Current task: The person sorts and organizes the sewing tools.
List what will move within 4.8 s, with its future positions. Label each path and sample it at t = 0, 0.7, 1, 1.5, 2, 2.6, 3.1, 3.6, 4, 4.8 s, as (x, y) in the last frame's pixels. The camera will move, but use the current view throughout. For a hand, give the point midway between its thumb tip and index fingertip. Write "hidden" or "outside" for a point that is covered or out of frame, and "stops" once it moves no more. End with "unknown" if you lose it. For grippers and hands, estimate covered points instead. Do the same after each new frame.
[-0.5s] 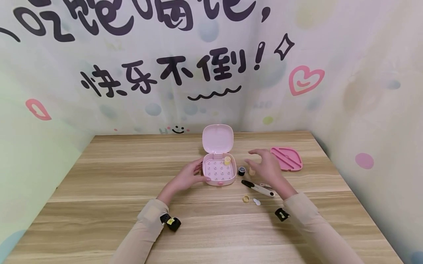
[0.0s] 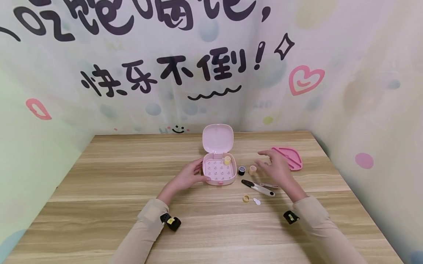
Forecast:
gray thread spool: (265, 166) (265, 166) (265, 166) (265, 166) (265, 166) (266, 165) (265, 163) (265, 159) (259, 157) (246, 155)
right hand: (256, 157) (264, 161) (265, 162) (264, 165) (264, 165) (265, 165) (265, 162) (264, 160) (259, 157) (245, 154)

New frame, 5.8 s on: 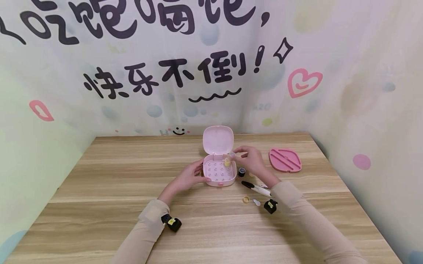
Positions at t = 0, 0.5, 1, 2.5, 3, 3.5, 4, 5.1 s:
gray thread spool: (231, 155) (227, 157) (224, 157) (220, 161) stops
right hand: (232, 155) (227, 156) (223, 157) (221, 160) (221, 161) (221, 161) (228, 161) (242, 162)

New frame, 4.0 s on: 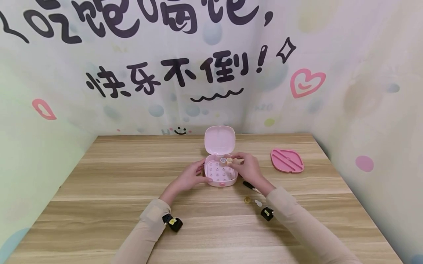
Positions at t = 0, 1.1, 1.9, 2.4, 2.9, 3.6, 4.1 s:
right hand: (229, 161) (243, 162) (251, 165) (253, 168) stops

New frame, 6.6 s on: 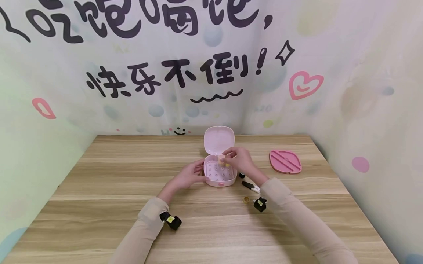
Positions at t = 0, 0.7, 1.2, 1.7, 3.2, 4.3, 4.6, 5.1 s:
right hand: (221, 158) (217, 157) (215, 159) (216, 160) (216, 161) (228, 162) (232, 164) (240, 167)

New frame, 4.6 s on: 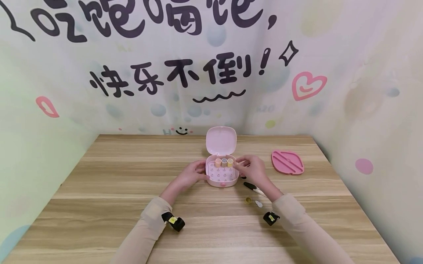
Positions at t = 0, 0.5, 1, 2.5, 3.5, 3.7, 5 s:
black thread spool: (243, 176) (243, 176) (243, 176) (245, 171) (239, 161) (237, 160) (221, 158)
right hand: (234, 164) (242, 167) (246, 170) (246, 172) (240, 161) (238, 160) (223, 159)

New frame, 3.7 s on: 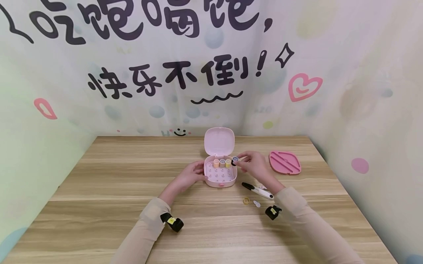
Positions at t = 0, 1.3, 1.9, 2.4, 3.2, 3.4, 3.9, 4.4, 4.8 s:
black thread spool: (235, 161) (219, 159) (214, 159) (212, 160) (210, 161) stops
right hand: (235, 161) (221, 159) (215, 160) (213, 160) (210, 161) stops

